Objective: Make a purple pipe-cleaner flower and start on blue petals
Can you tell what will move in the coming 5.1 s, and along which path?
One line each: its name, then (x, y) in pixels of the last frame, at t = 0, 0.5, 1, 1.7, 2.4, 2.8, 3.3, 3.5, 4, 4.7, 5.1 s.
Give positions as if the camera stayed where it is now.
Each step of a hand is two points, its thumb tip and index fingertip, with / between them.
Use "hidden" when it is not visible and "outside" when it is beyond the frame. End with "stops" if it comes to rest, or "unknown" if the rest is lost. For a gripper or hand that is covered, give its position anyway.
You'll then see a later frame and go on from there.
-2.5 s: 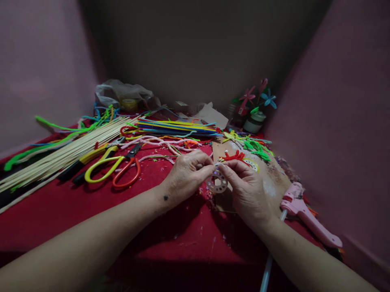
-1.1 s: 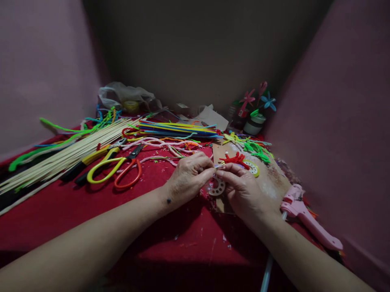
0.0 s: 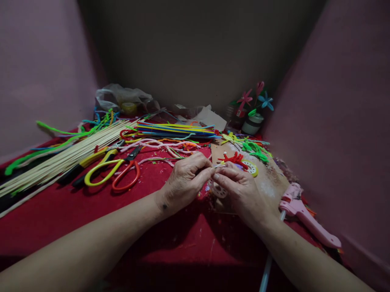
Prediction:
white perforated thread spool: (219, 188) (217, 185) (219, 183) (220, 194) (222, 190) (219, 191) (220, 190) (220, 190) (225, 195) (223, 190) (216, 188)
thin wire stem with stamens: (217, 166) (217, 168) (218, 171) (219, 177) (221, 169) (219, 168) (217, 168) (217, 168) (218, 172) (218, 168) (216, 166)
left hand: (213, 168)/(212, 178) (216, 170)/(211, 180) (217, 174)/(209, 182) (216, 181)/(208, 186) (222, 170)/(215, 175) (215, 172)/(217, 173) (216, 169)/(216, 177) (218, 170)/(214, 178) (218, 174)/(213, 182) (220, 172)/(218, 178) (216, 168)/(216, 177)
right hand: (213, 175)/(213, 182) (215, 174)/(219, 173) (216, 174)/(216, 161) (216, 182)/(217, 175) (221, 171)/(221, 172) (218, 169)/(219, 170) (218, 172)/(219, 172) (217, 172)/(220, 172) (219, 176)/(218, 169) (219, 171)/(220, 169) (216, 172)/(214, 167)

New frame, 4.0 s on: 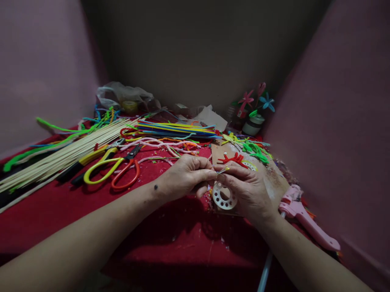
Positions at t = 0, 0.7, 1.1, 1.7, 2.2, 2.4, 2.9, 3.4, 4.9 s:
white perforated thread spool: (225, 195) (223, 190) (216, 188) (222, 181) (223, 181) (224, 181) (225, 181) (224, 179) (229, 178)
left hand: (218, 174)/(213, 183) (220, 172)/(218, 178) (217, 168)/(216, 177) (220, 168)/(215, 179) (220, 168)/(213, 176) (220, 171)/(216, 179) (220, 169)/(219, 182) (219, 170)/(219, 177) (223, 175)/(220, 182)
right hand: (220, 177)/(218, 170) (220, 171)/(221, 169) (217, 173)/(215, 167) (215, 173)/(216, 172) (221, 169)/(219, 176) (220, 169)/(216, 164) (222, 169)/(222, 166) (220, 167)/(220, 164) (226, 169)/(220, 162)

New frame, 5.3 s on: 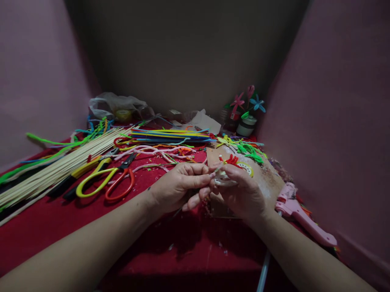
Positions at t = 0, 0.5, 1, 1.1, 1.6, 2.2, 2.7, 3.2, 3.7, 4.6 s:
right hand: (225, 169)/(216, 170) (217, 174)/(213, 165) (219, 174)/(215, 169) (219, 172)/(216, 167) (215, 170)/(213, 169) (216, 171)/(210, 168) (217, 167)/(214, 169) (217, 166)/(213, 170) (221, 166)/(210, 162) (217, 169)/(211, 178)

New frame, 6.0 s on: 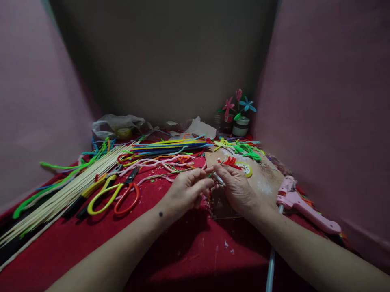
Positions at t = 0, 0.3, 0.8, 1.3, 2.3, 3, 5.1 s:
white perforated thread spool: (219, 179) (218, 180) (219, 182) (222, 186) hidden (214, 181) (219, 188)
thin wire stem with stamens: (208, 174) (210, 174) (211, 174) (210, 173) (210, 173) (205, 168) (195, 187)
left hand: (215, 183)/(212, 186) (212, 179)/(211, 186) (217, 183)/(215, 186) (217, 186)/(218, 185) (215, 180)/(213, 185) (205, 171)/(207, 179) (129, 195)/(122, 184)
right hand: (216, 166)/(206, 171) (215, 168)/(203, 171) (215, 169)/(205, 168) (215, 169)/(207, 178) (212, 171)/(206, 179) (211, 173)/(202, 172) (210, 182)/(208, 183)

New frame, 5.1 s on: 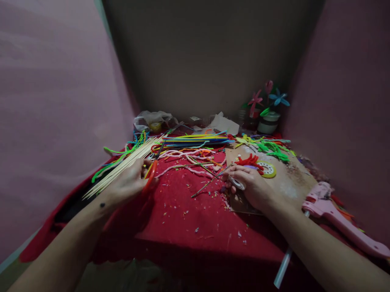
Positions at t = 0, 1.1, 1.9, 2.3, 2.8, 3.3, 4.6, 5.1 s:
scissors with red and yellow handles: (151, 169) (205, 189) (195, 197) (171, 187) (167, 185) stops
thin wire stem with stamens: (213, 178) (223, 173) (220, 176) (217, 177) (226, 170) (231, 165) (227, 171) (224, 167)
left hand: (161, 177)/(155, 168) (208, 203)/(207, 202) (199, 206)/(196, 209) (168, 192)/(169, 188) (226, 172)/(224, 176) (232, 166)/(227, 171) (231, 180)/(235, 180) (231, 176)/(232, 181)
right hand: (228, 175)/(226, 177) (231, 177)/(229, 175) (238, 172)/(228, 167) (238, 172)/(227, 167) (238, 171)/(230, 163) (233, 164)/(233, 170) (232, 165)/(227, 173) (229, 167)/(227, 177)

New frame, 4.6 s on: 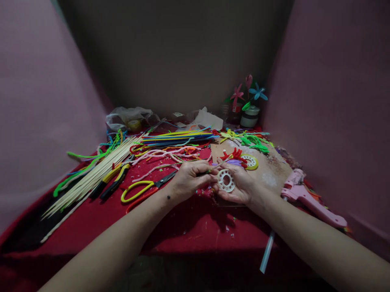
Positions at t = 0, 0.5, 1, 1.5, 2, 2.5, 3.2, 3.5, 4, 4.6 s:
white perforated thread spool: (226, 180) (225, 182) (225, 182) (225, 181) (226, 180) (228, 181) (220, 181) (223, 173) (222, 167) (224, 162)
thin wire stem with stamens: (212, 168) (210, 165) (209, 167) (205, 167) (211, 172) (206, 160) (200, 163) (196, 160) (193, 163) (192, 163)
left hand: (217, 177)/(221, 177) (217, 173)/(218, 178) (217, 182)/(222, 181) (217, 174)/(220, 179) (215, 178)/(218, 182) (218, 173)/(217, 177) (214, 177)/(208, 176) (211, 167)/(206, 169) (203, 161)/(204, 161) (203, 161)/(204, 160)

